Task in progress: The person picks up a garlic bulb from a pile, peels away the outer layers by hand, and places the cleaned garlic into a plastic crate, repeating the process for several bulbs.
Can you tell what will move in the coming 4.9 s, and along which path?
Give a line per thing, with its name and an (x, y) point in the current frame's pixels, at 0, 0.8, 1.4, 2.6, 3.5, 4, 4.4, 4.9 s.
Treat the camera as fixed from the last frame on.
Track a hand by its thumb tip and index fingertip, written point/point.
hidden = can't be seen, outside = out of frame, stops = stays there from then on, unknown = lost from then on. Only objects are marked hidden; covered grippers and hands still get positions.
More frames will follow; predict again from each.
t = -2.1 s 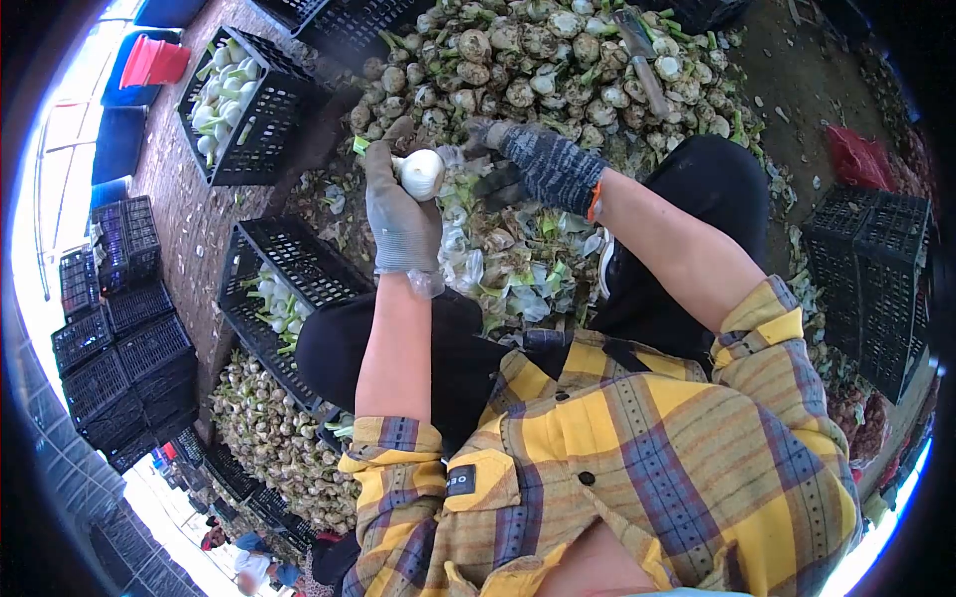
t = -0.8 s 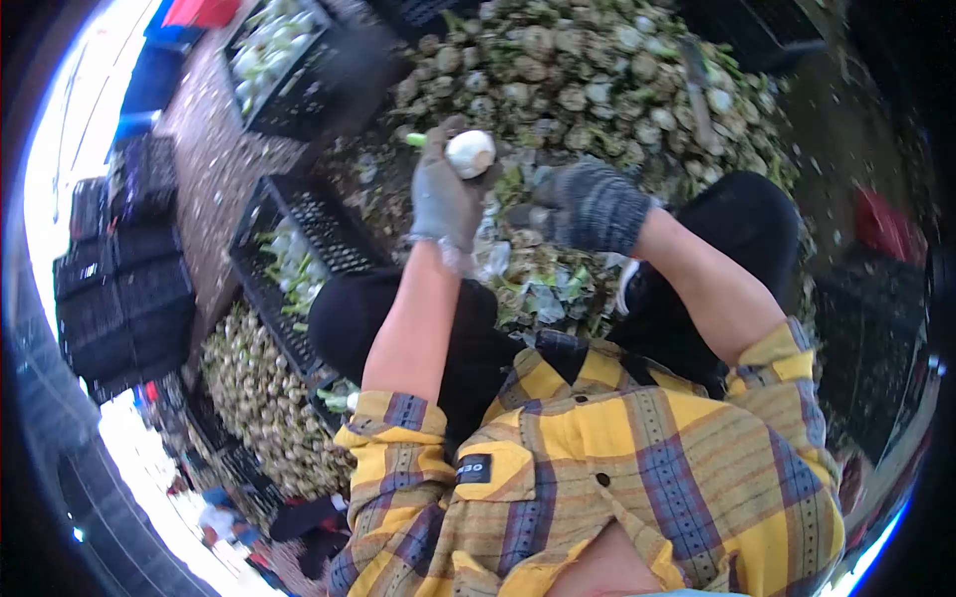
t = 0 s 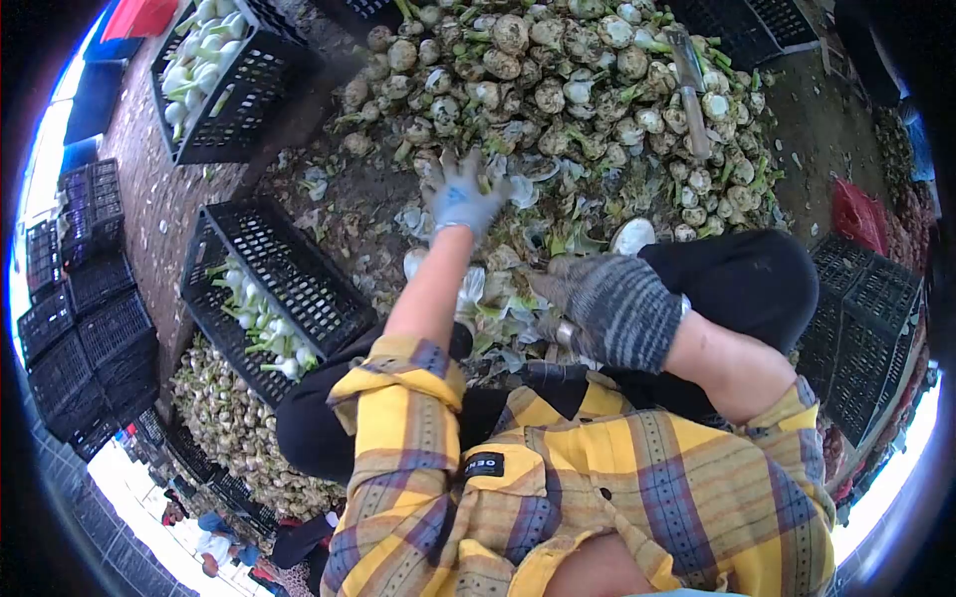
garlic bulb with green stem: hidden hidden hidden (512, 249) (488, 233) (506, 226) (513, 225) (503, 223)
left hand: (499, 187)/(468, 153) (560, 320)/(553, 280) (540, 281)/(530, 259) (495, 241)/(494, 198) (447, 200)/(494, 195) (492, 211)/(493, 194) (494, 210)/(513, 199) (517, 220)/(512, 203)
right hand: (560, 323)/(549, 280) (472, 200)/(462, 189) (471, 194)/(465, 183) (540, 236)/(523, 230) (527, 227)/(523, 222) (537, 209)/(535, 202) (540, 204)/(535, 193) (544, 204)/(532, 204)

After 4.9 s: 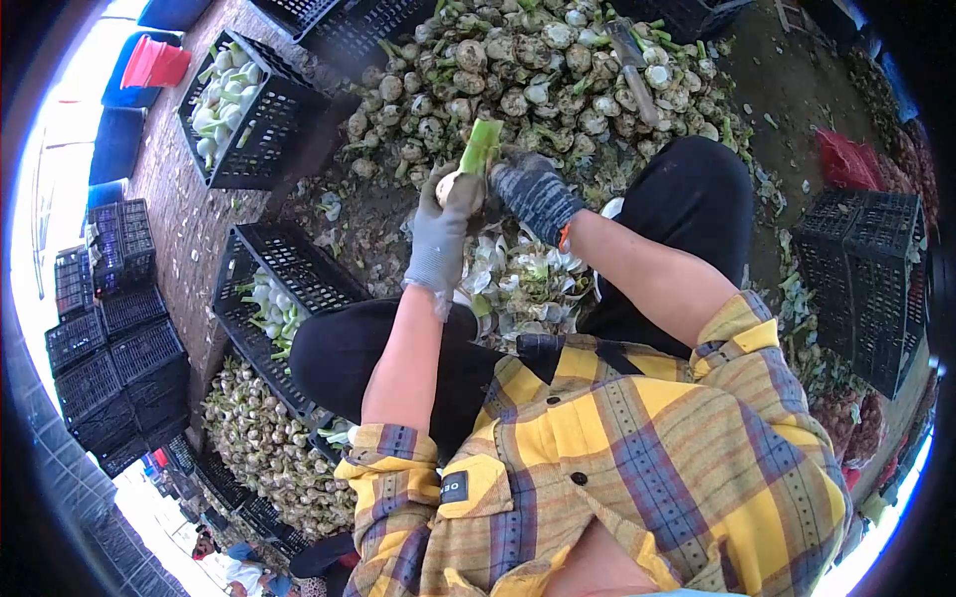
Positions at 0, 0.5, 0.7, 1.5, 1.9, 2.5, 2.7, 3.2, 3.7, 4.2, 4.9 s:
garlic bulb with green stem: (459, 187) (475, 191) (474, 188) (456, 185) (418, 192) (456, 204) (460, 201) (452, 191) (457, 202) (457, 198) (454, 191)
left hand: (457, 173)/(462, 169) (458, 175)/(466, 169) (459, 175)/(458, 167) (450, 169)/(454, 165) (389, 172)/(411, 171) (436, 162)/(456, 157) (436, 164)/(451, 158) (421, 164)/(428, 158) (426, 164)/(449, 159) (434, 164)/(434, 161) (426, 166)/(433, 164)
right hand: (493, 171)/(486, 175) (498, 175)/(490, 182) (501, 171)/(490, 176) (498, 160)/(488, 166) (526, 147)/(521, 159) (469, 189)/(465, 203) (482, 189)/(475, 195) (489, 175)/(489, 170) (473, 187)/(468, 186) (487, 185)/(487, 179) (488, 174)/(488, 162)

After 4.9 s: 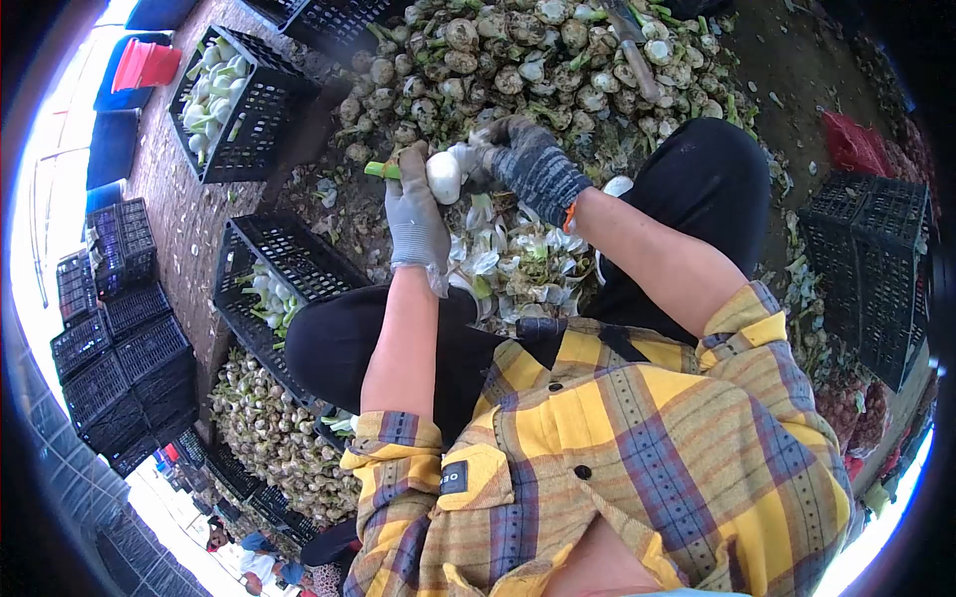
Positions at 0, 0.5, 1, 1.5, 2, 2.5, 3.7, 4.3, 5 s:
garlic bulb with green stem: (442, 175) (419, 183) (476, 230) (291, 278) hidden hidden hidden hidden hidden
garlic bulb with green stem: hidden hidden hidden hidden hidden hidden (464, 151) (456, 149) (453, 132)
left hand: (412, 149)/(420, 147) (389, 157)/(403, 146) (454, 196)/(473, 203) (277, 254)/(289, 257) (357, 136)/(343, 139) (430, 128)/(417, 128) (440, 127)/(451, 118) (407, 120)/(444, 117) (481, 144)/(431, 111)
right hand: (477, 155)/(478, 143) (467, 191)/(469, 173) (473, 198)/(480, 196) (468, 212)/(466, 204) (469, 201)/(467, 187) (480, 176)/(479, 168) (487, 152)/(488, 146) (472, 135)/(471, 141) (485, 132)/(490, 136)

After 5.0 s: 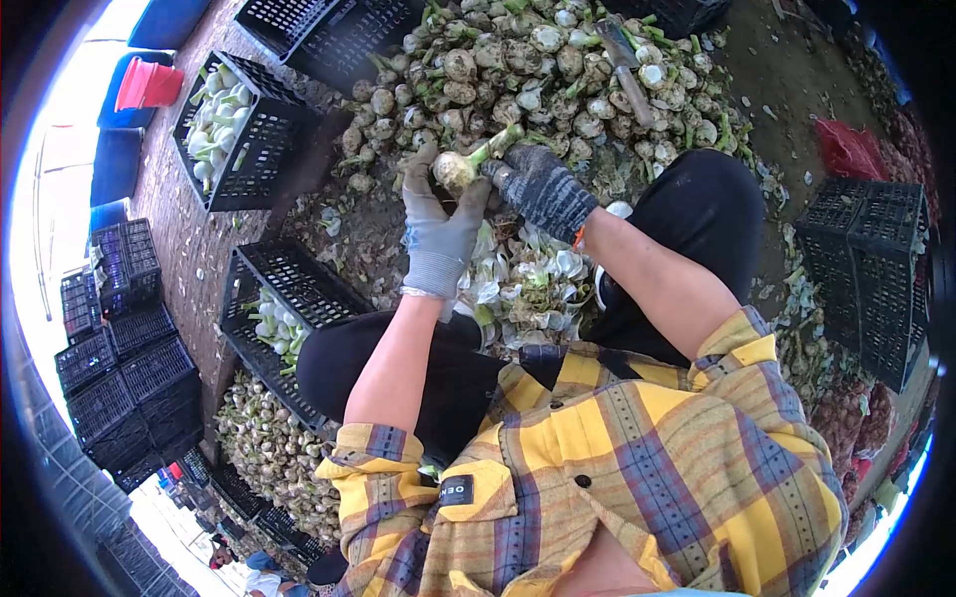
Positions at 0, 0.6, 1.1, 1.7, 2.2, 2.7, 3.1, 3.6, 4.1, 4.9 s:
garlic bulb with green stem: (454, 172) (463, 181) (470, 187) (417, 182) (451, 199) (454, 200) (458, 203) (458, 196) (404, 178) (457, 201)
left hand: (481, 185)/(432, 152) (445, 165)/(453, 168) (442, 164)/(457, 158) (388, 158)/(412, 161) (444, 176)/(440, 172) (435, 172)/(439, 170) (447, 180)/(450, 176) (461, 183)/(453, 171) (375, 163)/(398, 154) (442, 170)/(455, 167)
right hand: (485, 171)/(490, 173) (491, 165)/(489, 164) (507, 174)/(499, 168) (515, 137)/(501, 139) (482, 205)/(473, 143) (499, 187)/(488, 164) (478, 201)/(482, 191) (485, 191)/(484, 182) (526, 134)/(512, 138) (475, 195)/(467, 189)

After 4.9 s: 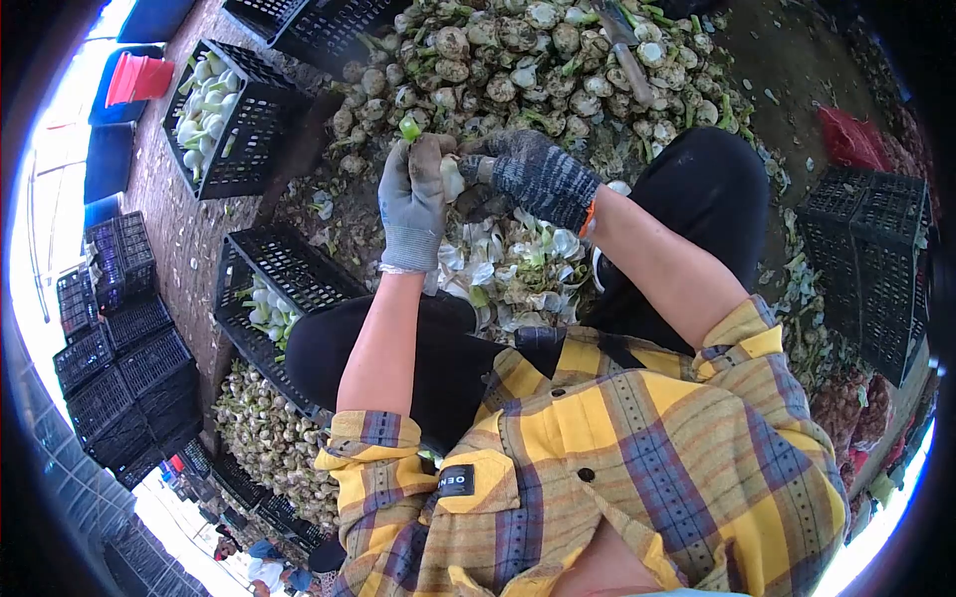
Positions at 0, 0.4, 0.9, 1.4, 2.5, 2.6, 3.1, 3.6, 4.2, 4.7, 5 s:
garlic bulb with green stem: (447, 178) (449, 177) (416, 164) (441, 179) (439, 186) (440, 187) (427, 174) (439, 185) (419, 177) (406, 191) (399, 191)
left hand: (430, 145)/(444, 142) (428, 147)/(440, 143) (385, 138)/(417, 132) (416, 144)/(441, 146) (414, 147)/(433, 141) (415, 149)/(437, 146) (403, 145)/(414, 144) (414, 151)/(430, 150) (376, 143)/(408, 141) (372, 166)/(397, 163) (370, 168)/(398, 160)
right hand: (466, 171)/(457, 165) (468, 168)/(461, 163) (474, 128)/(475, 142) (455, 169)/(458, 175) (449, 168)/(445, 184) (451, 179)/(453, 185) (471, 144)/(475, 145) (451, 177)/(455, 179) (480, 142)/(471, 144) (436, 197)/(417, 154) (461, 259)/(453, 245)

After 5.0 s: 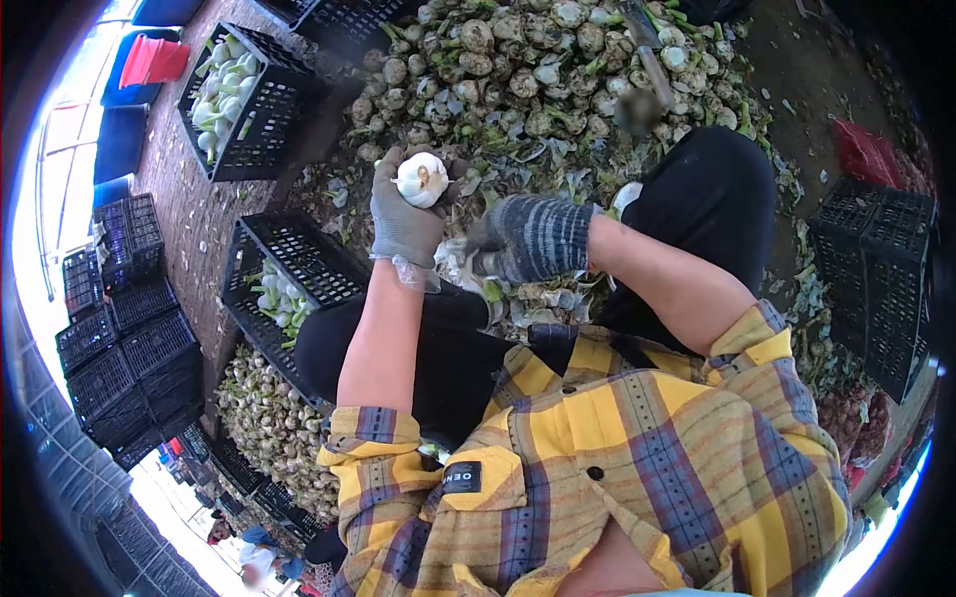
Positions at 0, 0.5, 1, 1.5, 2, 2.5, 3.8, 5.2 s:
garlic bulb with green stem: (423, 179) (333, 201) hidden hidden hidden hidden hidden hidden
large garlic bulb with green stem: hidden hidden hidden hidden (430, 26) (458, 130) (461, 167) (463, 171)
left hand: (395, 154)/(424, 148) (332, 188)/(338, 176) (257, 248)/(253, 243) (492, 36)/(471, 5) (446, 25)/(413, 12) (434, 127)/(440, 92) (428, 138)/(448, 128) (435, 148)/(460, 146)
right hand: (484, 249)/(476, 236) (478, 256)/(463, 243) (595, 171)/(546, 188) (635, 10)/(603, 50) (579, 68)/(550, 76) (517, 92)/(493, 116) (497, 145)/(492, 136) (502, 133)/(482, 118)

